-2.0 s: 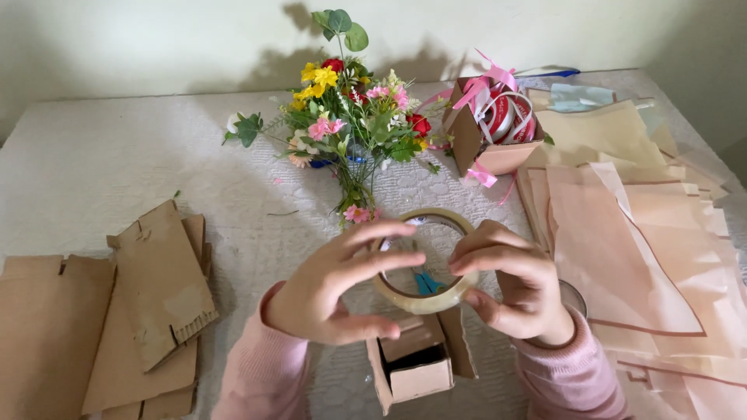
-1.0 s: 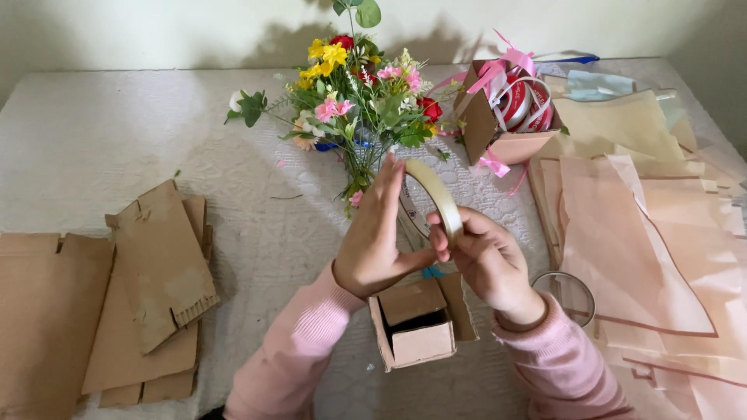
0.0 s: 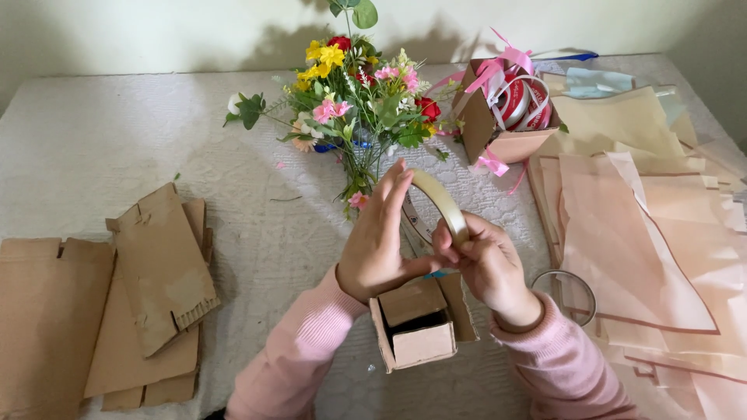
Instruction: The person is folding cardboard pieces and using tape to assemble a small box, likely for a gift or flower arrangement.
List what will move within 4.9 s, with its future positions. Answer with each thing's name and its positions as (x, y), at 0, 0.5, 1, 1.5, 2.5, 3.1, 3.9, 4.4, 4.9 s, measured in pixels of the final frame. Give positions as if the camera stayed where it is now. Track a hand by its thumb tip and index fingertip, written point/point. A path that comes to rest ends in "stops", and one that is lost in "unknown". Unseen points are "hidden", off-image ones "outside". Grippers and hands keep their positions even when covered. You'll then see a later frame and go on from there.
roll of clear tape: (433, 216) (433, 215) (430, 217) (431, 217) (405, 211) (412, 218) (404, 217) (402, 215) (410, 230)
left hand: (454, 266)/(410, 169) (451, 267)/(410, 171) (446, 268)/(410, 172) (447, 268)/(410, 172) (432, 260)/(395, 152) (437, 261)/(398, 168) (428, 264)/(395, 167) (428, 253)/(394, 169) (428, 270)/(410, 191)
right hand: (465, 251)/(445, 245) (464, 254)/(444, 243) (464, 252)/(439, 245) (463, 250)/(440, 244) (452, 237)/(450, 224) (465, 238)/(464, 236) (452, 237)/(452, 229) (460, 229)/(459, 225) (450, 256)/(446, 238)

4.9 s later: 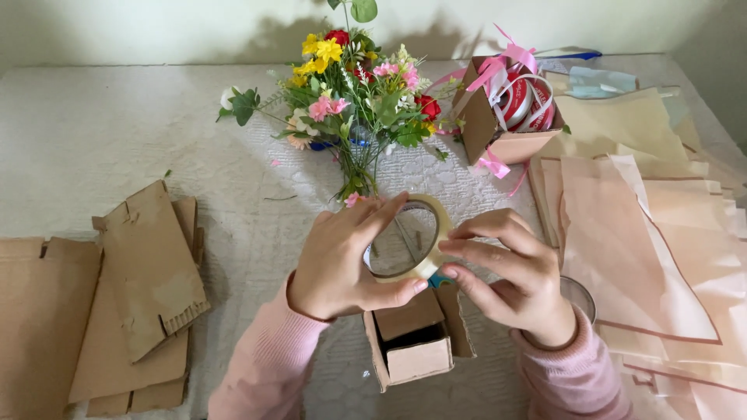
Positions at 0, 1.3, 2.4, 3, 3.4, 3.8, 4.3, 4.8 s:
roll of clear tape: (405, 238) (404, 226) (408, 230) (406, 230) (411, 230) (429, 270) (420, 251) (406, 285)
left hand: (423, 281)/(406, 196) (436, 277)/(385, 176) (434, 281)/(395, 179) (434, 280)/(391, 178) (440, 272)/(394, 181) (432, 307)/(421, 191) (438, 291)/(430, 204) (434, 294)/(442, 234)
right hand: (447, 267)/(443, 249) (467, 251)/(462, 240) (462, 267)/(454, 258) (457, 262)/(454, 250) (464, 248)/(458, 243) (456, 241)/(453, 238) (440, 220)/(439, 222) (465, 212)/(462, 216)

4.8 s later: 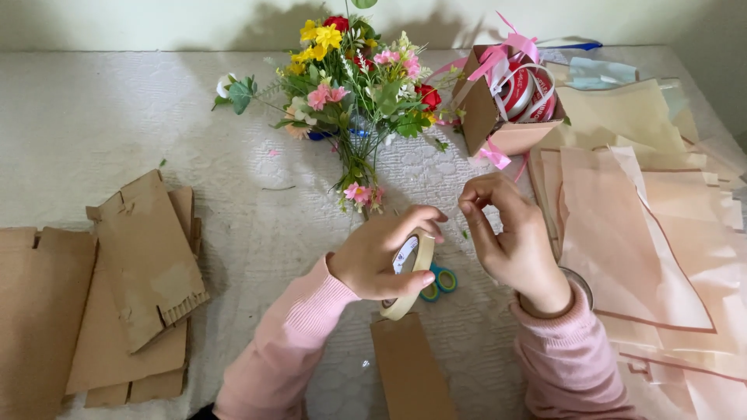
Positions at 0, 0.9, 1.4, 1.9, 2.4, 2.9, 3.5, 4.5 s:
roll of clear tape: (407, 273) (385, 271) (376, 277) (332, 381) (329, 390) (350, 385) (337, 395) (337, 390)
small folded cardboard box: (411, 369) (411, 369) (422, 379) (433, 284) (409, 294) (413, 307) stops
left hand: (436, 282)/(443, 222) (404, 246)/(420, 217) (396, 252)/(412, 222) (339, 376)/(387, 284) (355, 340)/(395, 306) (385, 334)/(414, 306) (378, 348)/(400, 315) (378, 342)/(399, 317)
right hand: (467, 200)/(464, 204) (481, 266)/(479, 207) outside/(407, 385) (439, 234)/(429, 235) (436, 285)/(419, 269) (440, 313)/(425, 287) (431, 307)/(426, 294) (430, 311)/(418, 286)

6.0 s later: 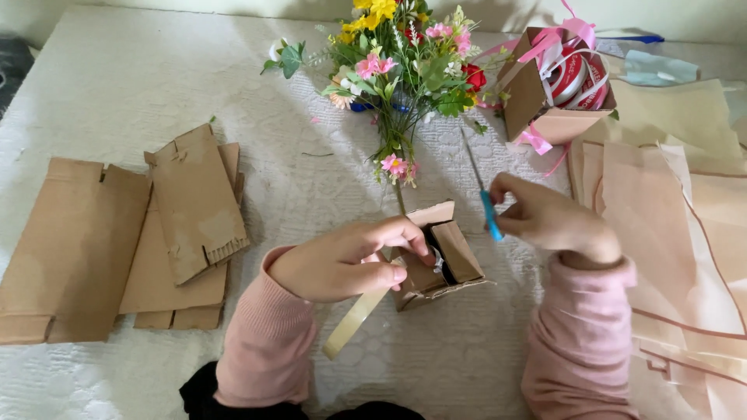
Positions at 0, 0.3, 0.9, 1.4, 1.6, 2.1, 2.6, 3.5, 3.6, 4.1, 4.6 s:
roll of clear tape: (361, 310) (373, 313) (371, 301) (374, 300) (375, 301) (374, 304) (370, 307) (381, 315) (381, 316) (377, 317) (369, 314)
blue-handled scissors: (483, 196) (555, 195) (478, 246) (484, 240) (488, 242) (521, 217) (433, 205) stops
left hand: (398, 271)/(422, 258) (402, 260)/(428, 250) (392, 246)/(422, 221) (396, 251)/(424, 237) (397, 257)/(426, 228) (398, 265)/(430, 241) (403, 277)/(431, 252) (417, 298)/(442, 265) (416, 297)/(441, 265) (412, 297)/(439, 262) (403, 287)/(429, 260)
right hand: (493, 219)/(493, 204) (535, 254)/(563, 181) (500, 295)/(479, 229) (506, 279)/(486, 230) (510, 277)/(490, 235) (536, 251)/(521, 205) (460, 252)/(466, 243) (467, 259)/(466, 257) (474, 255)/(474, 253) (487, 250)/(514, 220) (488, 234)/(489, 237)

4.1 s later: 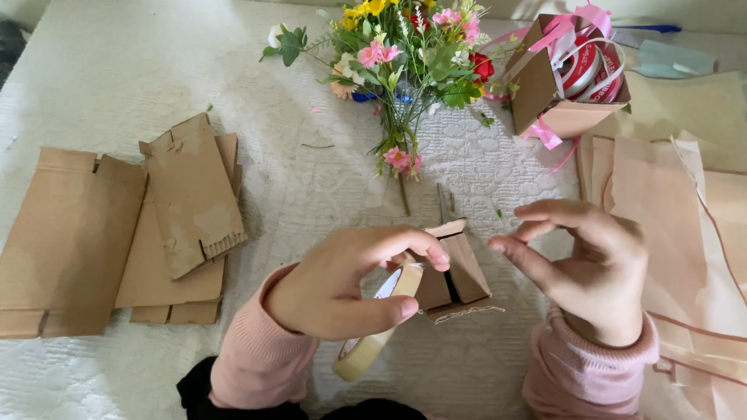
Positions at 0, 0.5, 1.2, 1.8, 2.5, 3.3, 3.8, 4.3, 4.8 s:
roll of clear tape: (378, 321) (370, 317) (368, 313) (375, 317) (382, 319) (399, 304) (348, 298) (355, 311) (351, 365)
small folded cardboard box: (451, 274) (451, 274) (451, 274) (451, 274) (451, 274) (451, 274) (451, 274) (451, 274) (434, 302)
left hand: (416, 302)/(443, 263) (406, 290)/(433, 261) (405, 296)/(433, 262) (409, 301)/(440, 266) (423, 317)/(445, 277) (424, 351)/(431, 254) (391, 297)/(387, 253) (398, 311)/(435, 257) (399, 382)/(417, 332)
right hand: (494, 250)/(523, 220) (495, 233)/(497, 236) (461, 261)/(447, 248) (526, 210)/(508, 209) (456, 279)/(460, 271) (475, 250)/(468, 264) (518, 283)/(518, 291) (498, 248)/(497, 251) (510, 323)/(521, 319)

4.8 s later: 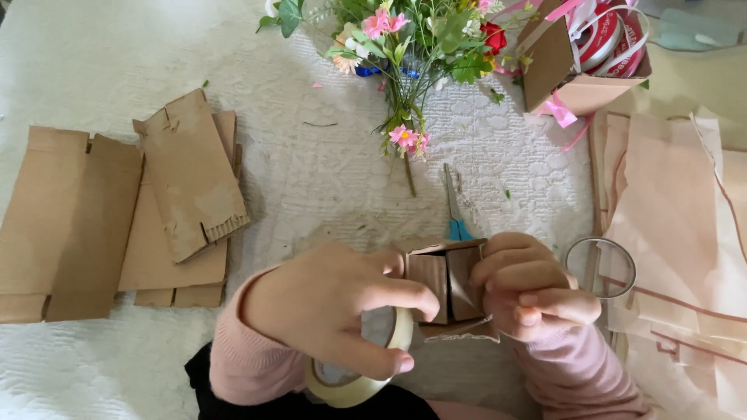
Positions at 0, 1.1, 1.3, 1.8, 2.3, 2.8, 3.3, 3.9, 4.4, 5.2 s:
roll of clear tape: (360, 350) (376, 343) (376, 339) (393, 355) (401, 340) (386, 345) (377, 357) (377, 349) (379, 345) (393, 345)
small folded cardboard box: (449, 289) (446, 275) (448, 271) (454, 278) (454, 267) (455, 269) (452, 281) (451, 275) (457, 271) (458, 274)
left hand: (409, 367)/(426, 317) (420, 347)/(431, 307) (421, 324)/(436, 293) (432, 339)/(445, 306) (435, 334)/(434, 292) (424, 347)/(429, 299) (418, 363)/(422, 320) (419, 350)/(424, 308) (422, 343)/(424, 307) (431, 355)/(439, 309)
right hand: (524, 309)/(536, 305) (517, 293)/(526, 280) (518, 291)/(529, 284) (513, 295)/(523, 291) (519, 273)/(526, 270) (516, 287)/(526, 281) (515, 302)/(526, 292) (516, 296)/(524, 286) (516, 288)/(525, 283) (515, 290)/(519, 285)

